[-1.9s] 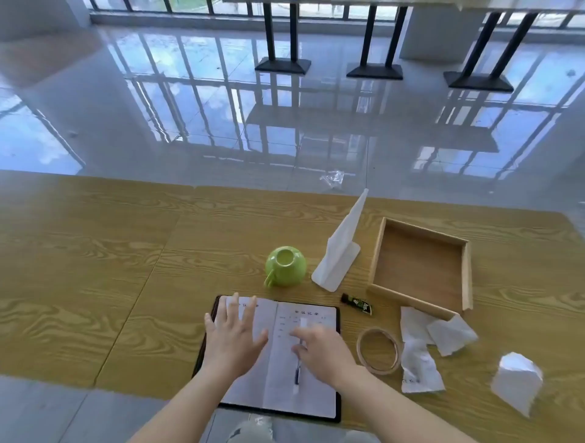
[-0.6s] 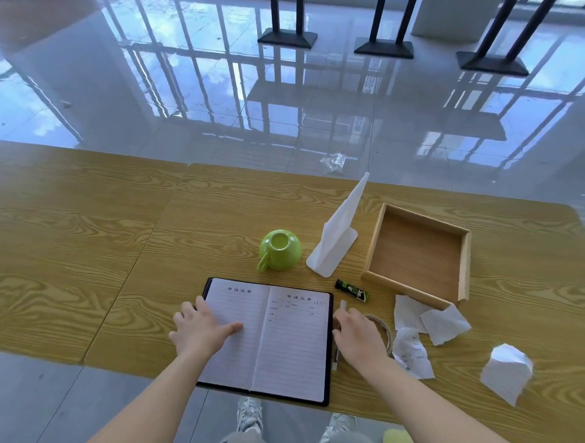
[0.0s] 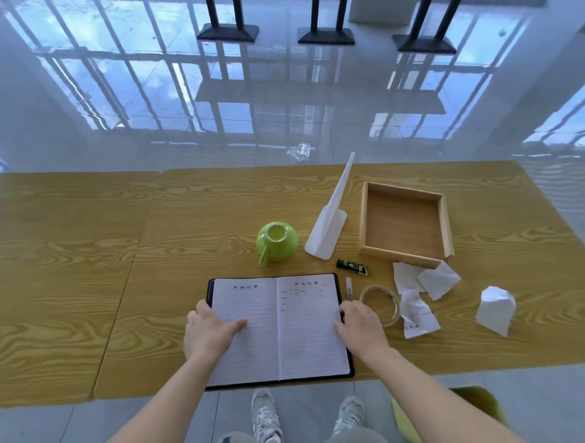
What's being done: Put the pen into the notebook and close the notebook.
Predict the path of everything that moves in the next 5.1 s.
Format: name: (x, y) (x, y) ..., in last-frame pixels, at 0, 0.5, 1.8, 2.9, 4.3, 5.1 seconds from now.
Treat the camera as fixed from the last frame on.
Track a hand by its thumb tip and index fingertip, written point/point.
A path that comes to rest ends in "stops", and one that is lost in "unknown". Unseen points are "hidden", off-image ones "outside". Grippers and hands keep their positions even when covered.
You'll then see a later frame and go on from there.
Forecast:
black and clear pen: (350, 297) (350, 297) (350, 297) (350, 297) (355, 309) (350, 306)
black notebook: (279, 329) (277, 329) (309, 319) (307, 320) (306, 315) (304, 312)
left hand: (246, 319)/(204, 306) (230, 318)/(220, 302) (330, 318)/(316, 295) (304, 388)/(309, 349) (315, 384)/(309, 345) (290, 360)/(294, 328)
right hand: (336, 317)/(340, 317) (334, 318)/(339, 318) (310, 283)/(314, 268) (332, 289)/(333, 281) (356, 324)/(360, 329) (352, 328)/(354, 330)

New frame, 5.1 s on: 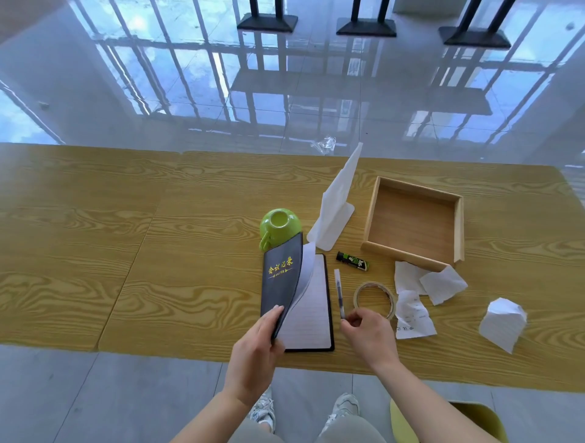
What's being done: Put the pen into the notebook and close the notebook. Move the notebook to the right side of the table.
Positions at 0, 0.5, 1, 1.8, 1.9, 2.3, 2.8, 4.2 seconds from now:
black and clear pen: (340, 297) (299, 290) (273, 294) hidden hidden hidden hidden hidden
black notebook: (294, 298) (274, 301) (264, 302) (292, 297) (290, 297) (296, 300) (298, 301) (339, 312)
left hand: (273, 341)/(280, 311) (243, 334)/(246, 329) (232, 335)/(233, 329) (269, 348)/(268, 309) (279, 353)/(284, 313) (309, 366)/(314, 334) (288, 314)/(262, 294) (318, 334)/(319, 304)
right hand: (341, 320)/(343, 322) (304, 313)/(303, 318) (277, 304)/(281, 301) (334, 299)/(332, 291) (337, 299)/(334, 296) (330, 295)/(322, 306) (322, 309)/(330, 297) (366, 335)/(365, 323)

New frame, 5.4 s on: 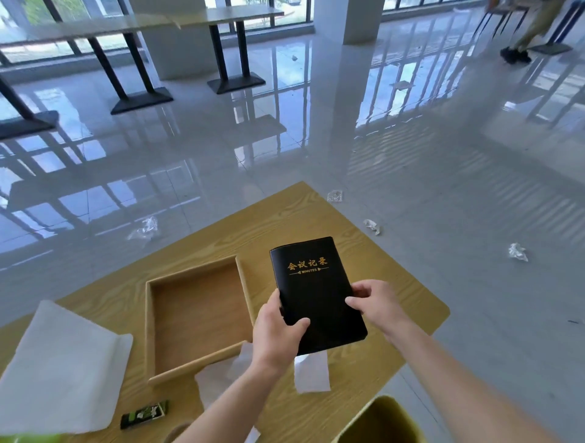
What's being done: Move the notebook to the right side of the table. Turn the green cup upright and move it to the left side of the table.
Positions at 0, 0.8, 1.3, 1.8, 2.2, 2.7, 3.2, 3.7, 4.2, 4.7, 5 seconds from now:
black notebook: (316, 294) (326, 279) (326, 272) (332, 248) (331, 244) (330, 243) (331, 241) (329, 234) stops
left hand: (308, 320)/(300, 297) (329, 315)/(321, 280) (339, 308)/(333, 271) (348, 276)/(340, 246) (350, 270)/(341, 241) (351, 269)/(340, 240) (350, 268)/(340, 240) (313, 272)/(305, 245) (243, 328)/(225, 297) (145, 438)/(125, 409) outside
right hand: (348, 301)/(343, 293) (353, 290)/(358, 259) (352, 286)/(349, 265) (360, 255)/(355, 239) (362, 251)/(356, 236) (362, 247)/(355, 232) (363, 248)/(355, 234) (341, 256)/(334, 240) (265, 290)/(256, 273) (179, 369)/(168, 354) outside/(94, 433)

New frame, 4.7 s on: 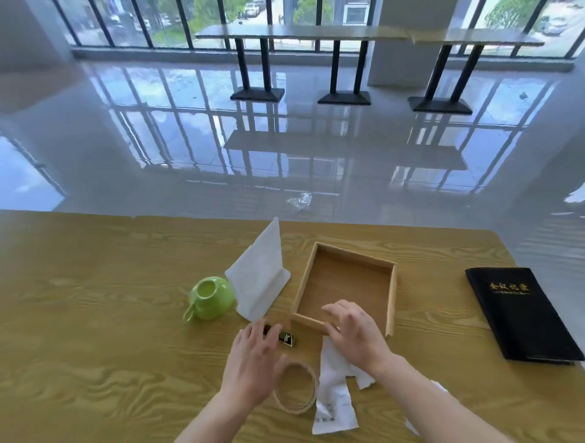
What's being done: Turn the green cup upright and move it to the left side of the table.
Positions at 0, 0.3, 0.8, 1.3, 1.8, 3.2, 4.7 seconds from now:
green cup: (211, 298) (211, 298) (206, 297) (179, 322) (194, 348) (116, 345) (53, 323)
left hand: (286, 350)/(280, 320) (209, 337)/(200, 321) (190, 312)/(187, 316) (154, 338)/(155, 351) (169, 371)/(178, 382) (101, 380)/(105, 389) (45, 353)/(47, 357)
right hand: (326, 321)/(322, 305) (260, 333)/(257, 320) (214, 325)/(223, 307) (193, 341)/(197, 307) (198, 327)/(198, 311) (162, 351)/(166, 315) (128, 369)/(154, 330)

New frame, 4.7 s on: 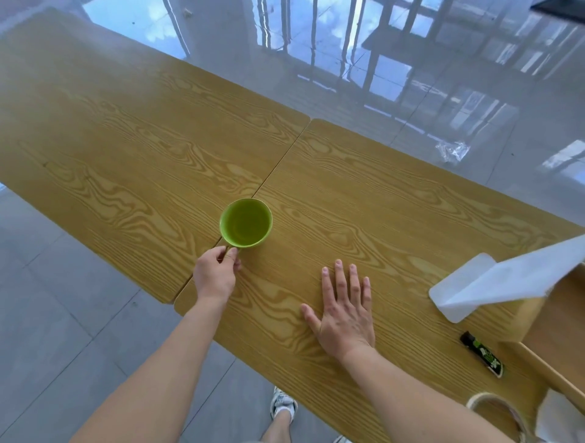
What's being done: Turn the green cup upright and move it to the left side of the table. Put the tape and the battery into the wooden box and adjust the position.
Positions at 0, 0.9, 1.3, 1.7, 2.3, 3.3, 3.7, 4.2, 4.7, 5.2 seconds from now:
white plastic sign stand: (503, 280) (503, 280) (503, 280) (503, 280) (503, 280) (502, 271) (490, 280) (478, 283) (455, 280) (446, 277)
roll of tape: (498, 420) (498, 420) (498, 420) (498, 420) (498, 420) (498, 420) (498, 420) (498, 433) (483, 416) (489, 327)
black and green battery: (482, 353) (482, 353) (482, 353) (482, 353) (482, 353) (545, 385) (578, 369) outside stops
left hand: (234, 249)/(237, 256) (229, 244)/(233, 249) (230, 247)/(232, 250) (232, 251)/(220, 243) (287, 299)/(286, 281) (497, 301)/(492, 288) (472, 301)/(456, 315) (461, 317)/(471, 332) (437, 314)/(428, 328) (435, 318)/(436, 331)
right hand: (305, 303)/(329, 270) (306, 303)/(330, 271) (306, 304)/(330, 272) (306, 304)/(330, 271) (333, 305)/(346, 277) (512, 369)/(510, 368) (504, 349)/(493, 340) (523, 420)/(507, 409) (484, 384)/(485, 381) (499, 325)/(497, 327)

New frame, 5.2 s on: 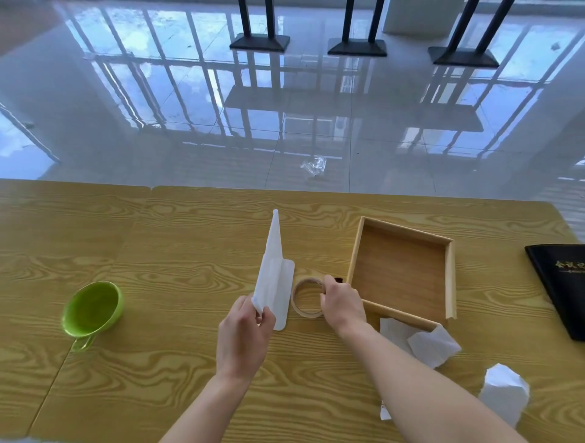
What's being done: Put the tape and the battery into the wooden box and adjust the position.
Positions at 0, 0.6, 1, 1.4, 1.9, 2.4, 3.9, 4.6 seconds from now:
white plastic sign stand: (273, 274) (272, 274) (247, 271) (220, 254) (186, 233) (172, 215) (157, 194) (154, 190)
roll of tape: (310, 297) (313, 296) (284, 275) (254, 260) (216, 240) (202, 221) (189, 212) (189, 212)
black and green battery: (337, 281) (337, 281) (301, 282) (259, 267) (212, 247) (202, 227) stops
shallow wooden box: (402, 272) (400, 271) (370, 275) (336, 261) (299, 247) (278, 231) (236, 209) (236, 209)
left hand: (265, 311)/(259, 321) (274, 309)/(273, 307) (247, 305)/(243, 313) (212, 282)/(204, 295) (177, 258)/(165, 264) (159, 234)/(151, 242) (135, 213)/(118, 214) (131, 205)/(121, 210)
right hand: (328, 291)/(326, 293) (369, 303)/(360, 304) (337, 304)/(325, 309) (304, 293)/(294, 301) (266, 277)/(257, 285) (245, 257)/(236, 264) (156, 177)/(147, 163) (156, 176)/(140, 159)

